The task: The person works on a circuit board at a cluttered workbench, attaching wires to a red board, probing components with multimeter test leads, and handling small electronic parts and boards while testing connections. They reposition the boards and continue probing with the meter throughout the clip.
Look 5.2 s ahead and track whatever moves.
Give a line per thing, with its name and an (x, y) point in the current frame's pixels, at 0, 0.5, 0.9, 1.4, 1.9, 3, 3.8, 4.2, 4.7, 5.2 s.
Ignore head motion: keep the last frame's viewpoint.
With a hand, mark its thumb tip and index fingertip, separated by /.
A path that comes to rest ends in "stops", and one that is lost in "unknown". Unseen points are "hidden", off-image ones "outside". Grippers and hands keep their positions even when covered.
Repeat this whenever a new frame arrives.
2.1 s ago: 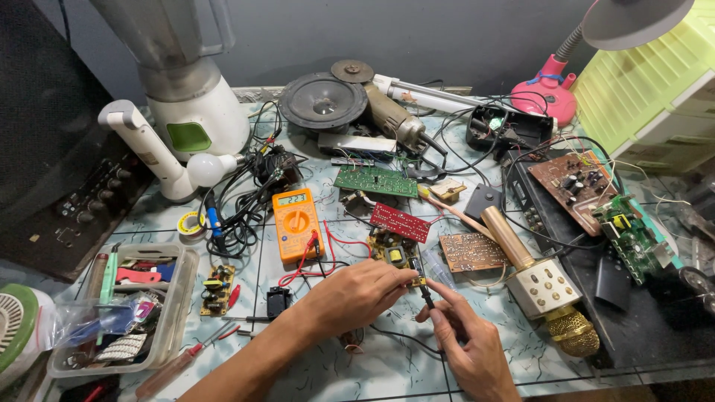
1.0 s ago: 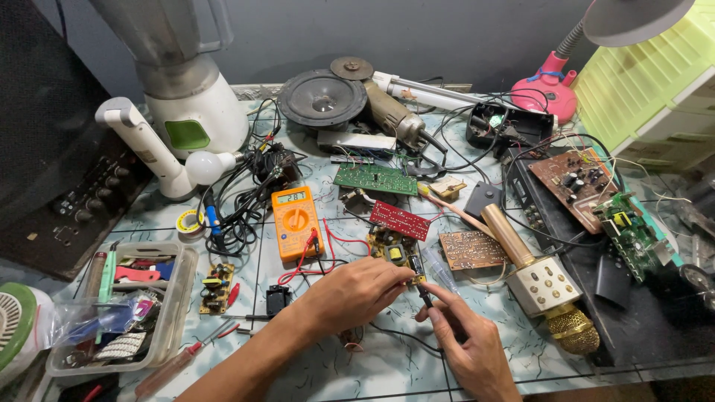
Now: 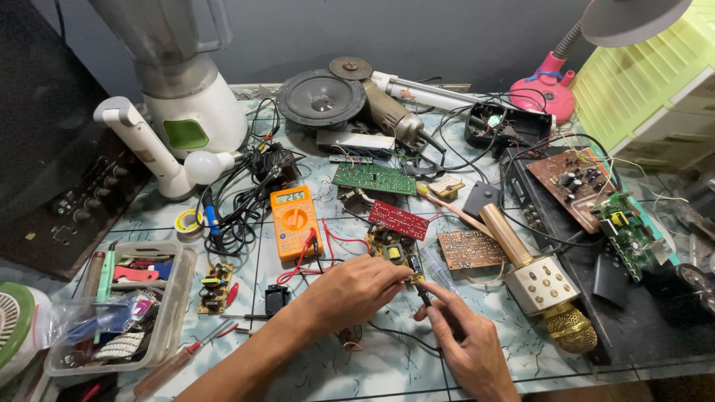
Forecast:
red multimeter probe: (400, 283) hidden hidden hidden hidden (405, 280) (413, 290) (437, 304) (435, 302) (429, 296)
black multimeter probe: (426, 299) (432, 291) (437, 288) (451, 281) (462, 282) (427, 341) (450, 311) (447, 317) stops
left hand: (403, 287)/(407, 276) (394, 271)/(400, 261) (389, 264)/(393, 249) (392, 260)/(396, 244) (397, 267)/(407, 246) (406, 287)/(414, 278) (417, 293)/(425, 276) (431, 311)/(438, 296) (438, 307)/(443, 283) (419, 300)/(424, 269)
right hand: (431, 313)/(420, 283) (437, 308)/(432, 276) (440, 306)/(438, 271) (451, 299)/(455, 264) (460, 295)/(468, 271) (432, 359)/(431, 329) (449, 328)/(454, 293) (451, 331)/(448, 288) (449, 327)/(442, 299) (447, 326)/(439, 300)

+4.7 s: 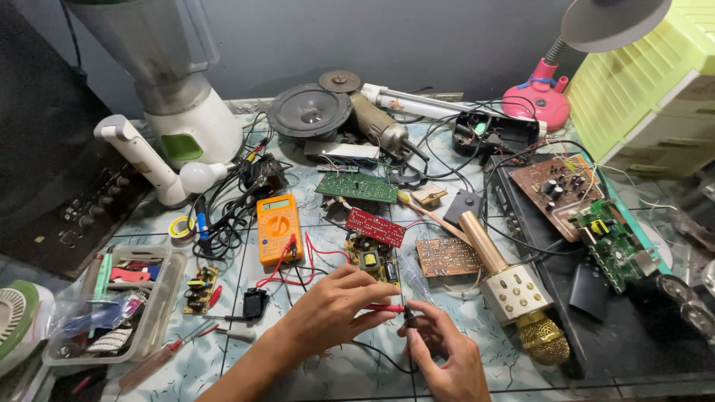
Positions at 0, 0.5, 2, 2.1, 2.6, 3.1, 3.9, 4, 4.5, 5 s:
red multimeter probe: (383, 307) (381, 301) (372, 305) (372, 305) (373, 305) (374, 305) (374, 307) (367, 306) (367, 306) (361, 299)
black multimeter probe: (410, 320) (409, 320) (410, 315) (411, 317) (411, 316) (413, 319) (423, 317) (425, 315) (426, 315) (403, 310)
small circuit board with thin wires: (311, 338) (311, 338) (311, 338) (296, 329) (277, 328) (283, 321) (288, 315) (291, 314) hidden hidden
left hand: (394, 313)/(398, 289) (378, 306)/(381, 275) (331, 353)/(297, 319) (314, 340)/(280, 310) (341, 357)/(320, 338) (314, 332)/(306, 324) (345, 332)/(337, 321) (350, 329)/(340, 322) (363, 327)/(356, 319) (361, 325)/(355, 323)
right hand: (411, 334)/(407, 305) (410, 333)/(405, 307) (412, 331)/(410, 307) (414, 333)/(412, 309) (414, 332)/(410, 310) (415, 333)/(412, 309) (426, 330)/(422, 311) (427, 329)/(424, 310) (410, 314)/(409, 295) (390, 310)/(393, 295)

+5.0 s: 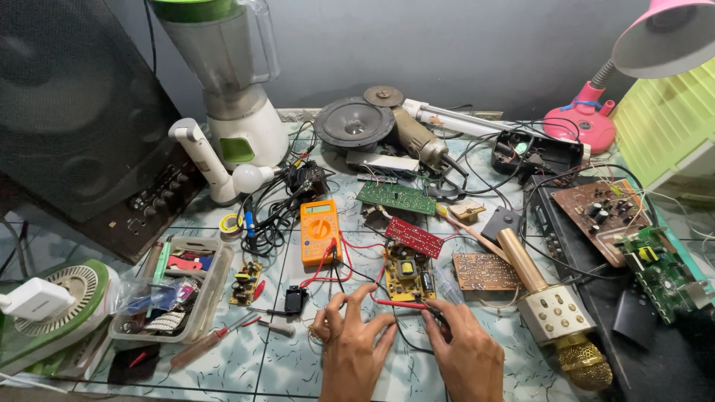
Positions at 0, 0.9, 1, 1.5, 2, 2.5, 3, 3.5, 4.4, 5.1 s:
red multimeter probe: (401, 304) (411, 302) (411, 302) (414, 301) (442, 296) (425, 263) (402, 256) (393, 270) (390, 282) (391, 283)
black multimeter probe: (439, 319) (450, 322) (450, 322) (451, 321) (464, 319) (469, 320) (468, 321) (456, 320) (447, 323) (446, 323)
left hand: (398, 330)/(392, 327) (364, 322)/(359, 321) (359, 324)/(352, 317) (395, 344)/(385, 328) (438, 301)/(428, 293) (409, 264)/(427, 262) (379, 253)/(402, 252) (379, 258)/(394, 267) (392, 283)/(398, 279) (386, 280)/(395, 279)
right hand: (426, 318)/(430, 304) (434, 321)/(437, 312) (433, 321)/(436, 311) (432, 320)/(438, 309) (443, 313)/(448, 303) (454, 312)/(462, 293) (457, 314)/(463, 296) (449, 314)/(443, 293) (434, 320)/(436, 311) (434, 320)/(435, 309)

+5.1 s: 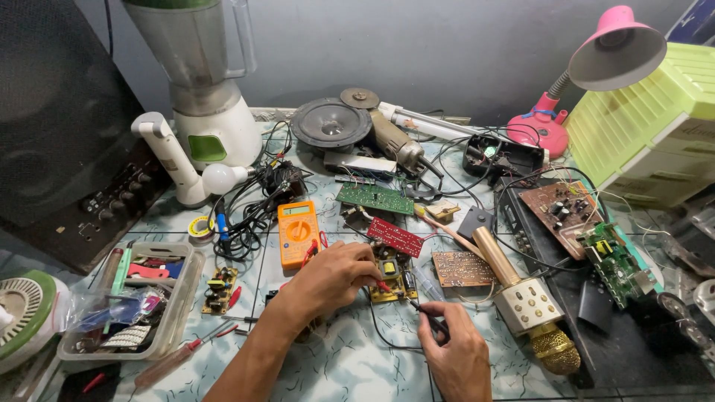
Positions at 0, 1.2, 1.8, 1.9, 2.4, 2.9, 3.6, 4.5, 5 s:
left hand: (372, 282)/(381, 281) (377, 284)/(383, 283) (375, 283)/(380, 283) (375, 283)/(381, 283) (377, 283)/(382, 282) (379, 293)/(377, 288) (380, 297)/(375, 291) stops

